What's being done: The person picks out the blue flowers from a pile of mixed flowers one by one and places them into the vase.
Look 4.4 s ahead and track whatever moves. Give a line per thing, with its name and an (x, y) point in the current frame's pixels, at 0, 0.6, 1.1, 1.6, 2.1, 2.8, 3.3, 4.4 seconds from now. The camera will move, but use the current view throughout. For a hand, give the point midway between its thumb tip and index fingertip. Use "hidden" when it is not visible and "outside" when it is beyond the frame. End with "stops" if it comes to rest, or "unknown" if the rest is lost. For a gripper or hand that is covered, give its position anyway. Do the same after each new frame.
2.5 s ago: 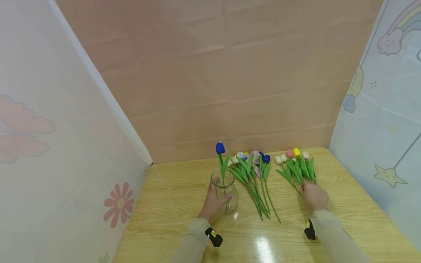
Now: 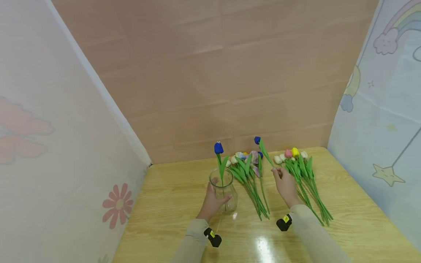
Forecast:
blue tulip: (270, 162) (260, 157) (248, 160) (242, 165) (219, 155) (206, 163) (213, 169) (216, 165)
left hand: (227, 187) (213, 175) (252, 170) (250, 169) (231, 157) (213, 164) (217, 172) (222, 185)
right hand: (277, 171) (270, 172) (262, 179) (256, 185) (257, 188) (260, 190) stops

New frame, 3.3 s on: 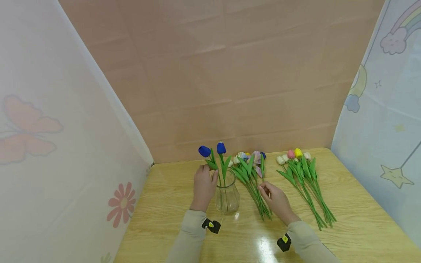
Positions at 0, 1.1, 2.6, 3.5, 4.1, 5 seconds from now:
blue tulip: (263, 176) (263, 176) (263, 175) (267, 162) (263, 151) (250, 161)
left hand: (219, 172) (224, 185) (231, 184) (231, 184) (230, 184) (241, 169)
right hand: (263, 191) (262, 193) (269, 189) (272, 172) (267, 171) (259, 182)

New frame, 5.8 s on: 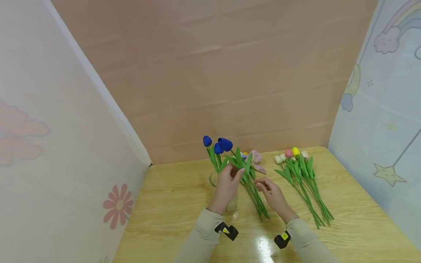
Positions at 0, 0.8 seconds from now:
blue tulip: (240, 164) (193, 149)
left hand: (247, 170) (201, 150)
right hand: (260, 185) (269, 185)

